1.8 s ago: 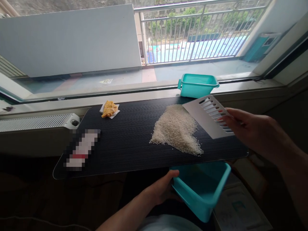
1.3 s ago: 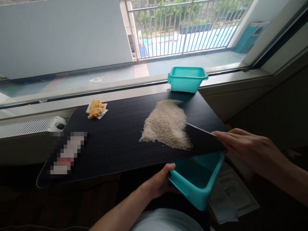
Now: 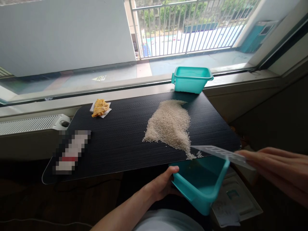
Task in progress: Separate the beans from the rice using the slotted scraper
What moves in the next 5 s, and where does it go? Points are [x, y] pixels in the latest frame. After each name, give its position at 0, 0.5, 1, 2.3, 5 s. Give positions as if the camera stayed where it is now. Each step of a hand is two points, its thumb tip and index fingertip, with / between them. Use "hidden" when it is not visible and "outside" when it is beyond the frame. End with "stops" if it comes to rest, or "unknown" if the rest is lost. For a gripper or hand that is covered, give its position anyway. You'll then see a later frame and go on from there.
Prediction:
white slotted scraper: [223, 156] [184, 93] [171, 103] [190, 112] hidden
teal plastic tub: [200, 182] [199, 178] [197, 181] [196, 183] [193, 179]
left hand: [178, 166]/[186, 173] [175, 165]/[184, 171] [173, 165]/[183, 171] [174, 167]/[182, 171] [177, 167]/[192, 176]
right hand: [258, 167]/[228, 157] [188, 95]/[189, 100] [178, 103]/[179, 110] [189, 106]/[190, 112] unknown

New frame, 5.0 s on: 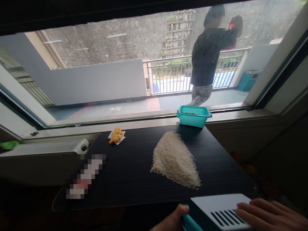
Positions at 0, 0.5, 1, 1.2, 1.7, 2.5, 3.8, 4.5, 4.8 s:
white slotted scraper: hidden hidden [223, 196] [224, 196] [223, 192] [207, 191] [212, 192] [200, 195] [200, 193]
teal plastic tub: [202, 221] [206, 221] [210, 220] [210, 225] [209, 227] [204, 227] [202, 229] [199, 230] outside

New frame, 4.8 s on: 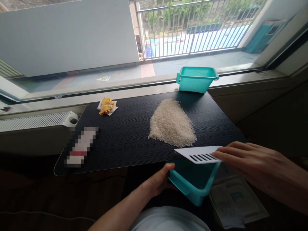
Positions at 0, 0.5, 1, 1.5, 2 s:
white slotted scraper: [200, 155] [207, 152] [206, 150] [207, 158] [206, 162]
right hand: [230, 159]/[211, 160] [237, 160]/[216, 157] [233, 155]/[217, 153] [236, 162]/[216, 160] [236, 165]/[217, 165]

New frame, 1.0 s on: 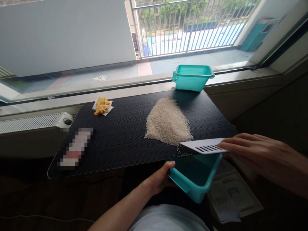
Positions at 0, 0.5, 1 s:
white slotted scraper: [205, 146] [205, 155] [205, 158]
right hand: [231, 150]/[215, 149] [234, 158]/[214, 157] [234, 160]/[215, 161]

